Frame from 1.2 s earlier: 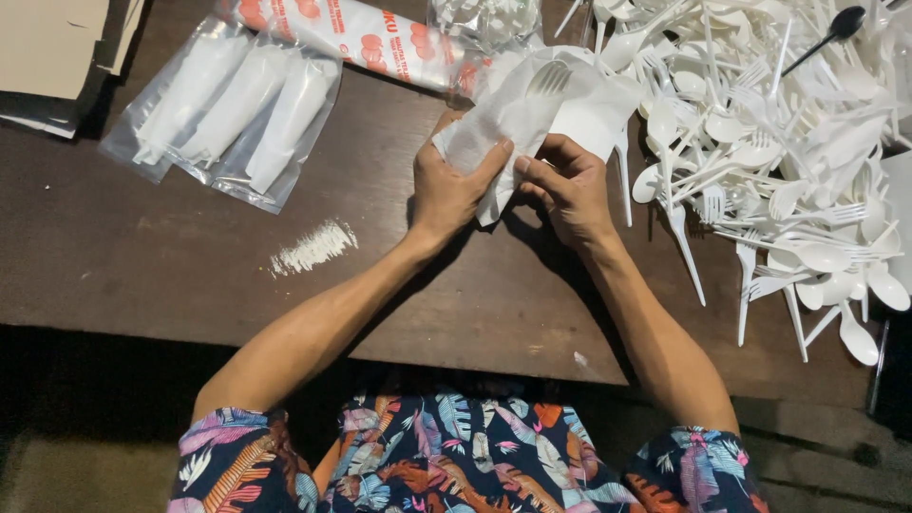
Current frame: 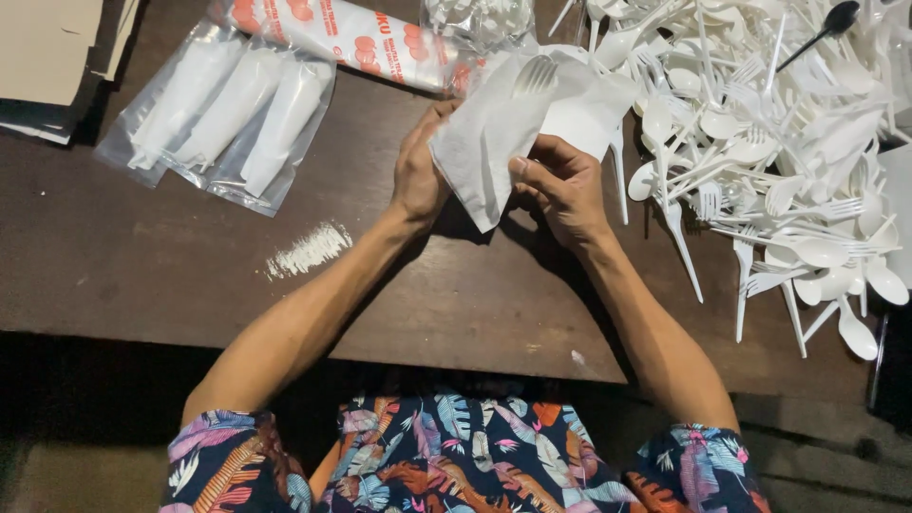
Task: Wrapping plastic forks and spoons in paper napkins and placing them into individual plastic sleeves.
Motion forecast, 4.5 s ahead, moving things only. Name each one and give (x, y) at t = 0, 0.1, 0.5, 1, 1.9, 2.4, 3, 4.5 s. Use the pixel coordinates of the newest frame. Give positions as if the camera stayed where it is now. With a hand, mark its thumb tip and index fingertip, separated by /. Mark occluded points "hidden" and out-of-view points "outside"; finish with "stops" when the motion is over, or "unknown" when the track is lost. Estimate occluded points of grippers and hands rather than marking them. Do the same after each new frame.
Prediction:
white napkin with plastic fork and spoon: (503, 137) (505, 136) (520, 141) (507, 147) (491, 129) (487, 129) (476, 123) (518, 150)
left hand: (446, 118)/(470, 112) (472, 149)/(475, 113) (514, 156)/(488, 115) (521, 153)/(510, 145) (513, 147)/(483, 135) (511, 150)/(485, 124) (503, 139)/(474, 113) (514, 169)/(505, 127)
right hand: (515, 164)/(518, 144) (516, 162)/(517, 143) (511, 165)/(520, 153) (507, 181)/(531, 145) (501, 166)/(512, 129) (484, 178)/(489, 149) (503, 167)/(501, 155) (509, 164)/(513, 149)

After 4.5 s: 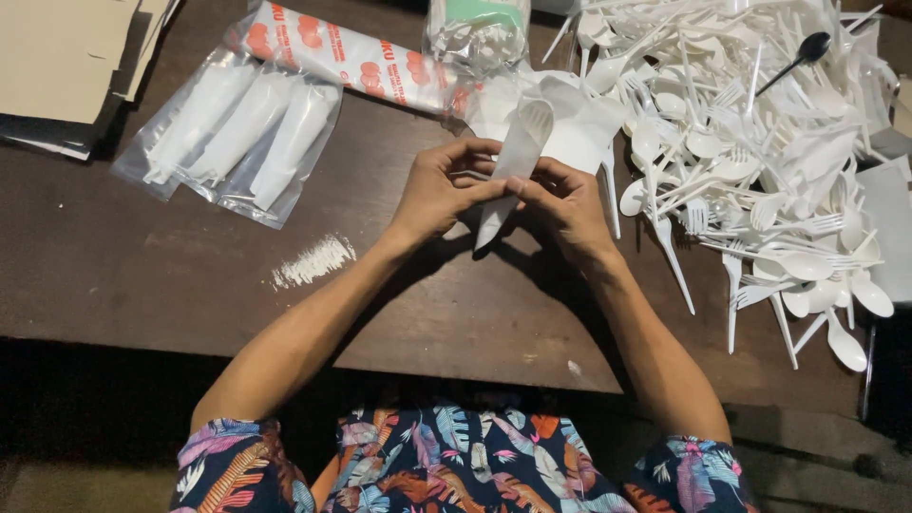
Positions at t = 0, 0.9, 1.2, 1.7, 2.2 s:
white napkin with plastic fork and spoon: (514, 168) (558, 146) stops
left hand: (511, 186)/(502, 147) (471, 131)/(468, 127) (451, 100)/(451, 102) (445, 115)/(445, 114) (460, 98)/(445, 89)
right hand: (506, 181)/(509, 167) (560, 144)/(559, 141) (562, 142)/(554, 144) (562, 146)/(553, 144) (559, 150)/(552, 152)

